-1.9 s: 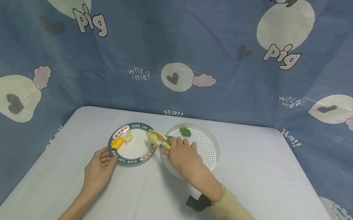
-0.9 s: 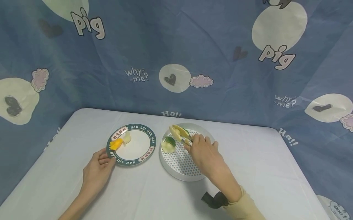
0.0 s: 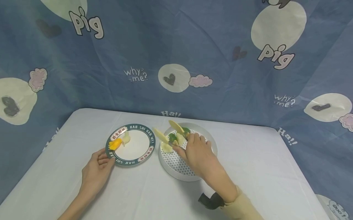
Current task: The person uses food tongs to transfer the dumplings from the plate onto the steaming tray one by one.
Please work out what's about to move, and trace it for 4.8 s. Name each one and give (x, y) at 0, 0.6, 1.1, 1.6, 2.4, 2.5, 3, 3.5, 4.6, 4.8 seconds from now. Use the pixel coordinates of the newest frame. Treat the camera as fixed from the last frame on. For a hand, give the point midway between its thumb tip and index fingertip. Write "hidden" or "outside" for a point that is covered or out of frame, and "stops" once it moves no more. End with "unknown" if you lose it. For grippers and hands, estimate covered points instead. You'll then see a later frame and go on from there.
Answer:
yellow-tipped food tongs: (176, 138) (157, 143) (146, 143) (142, 144) (140, 144) (140, 144) (142, 145) (151, 145) (196, 153) (196, 154)
pale white dumpling: (125, 138) (125, 138) (125, 138) (125, 138) (127, 137) (127, 137) (129, 139) (137, 137) (180, 142) (181, 144)
right hand: (177, 144) (156, 149) (146, 150) (143, 148) (140, 147) (141, 147) (143, 150) (152, 149) (195, 158) (196, 160)

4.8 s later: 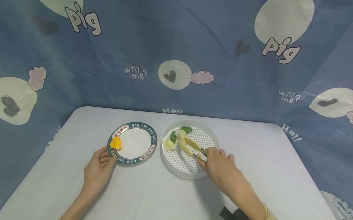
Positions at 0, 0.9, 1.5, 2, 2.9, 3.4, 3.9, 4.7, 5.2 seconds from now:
yellow-tipped food tongs: (198, 153) (194, 151) (164, 147) (144, 147) (133, 146) (136, 147) (152, 142) (183, 138) (207, 142)
orange dumpling: (116, 143) (116, 143) (116, 143) (116, 143) (118, 141) (121, 142) (136, 135) (166, 129) (189, 151)
right hand: (197, 158) (193, 156) (165, 151) (145, 151) (134, 151) (138, 150) (152, 145) (183, 144) (206, 148)

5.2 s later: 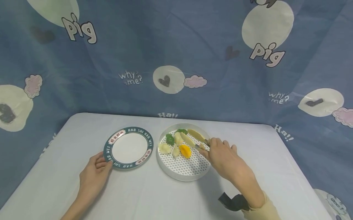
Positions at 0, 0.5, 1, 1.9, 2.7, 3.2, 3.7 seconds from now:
yellow-tipped food tongs: (201, 144) (199, 144) (184, 145) (146, 157) (145, 169) (146, 175) hidden
right hand: (200, 149) (198, 150) (183, 149) (148, 160) (147, 176) (144, 180) unknown

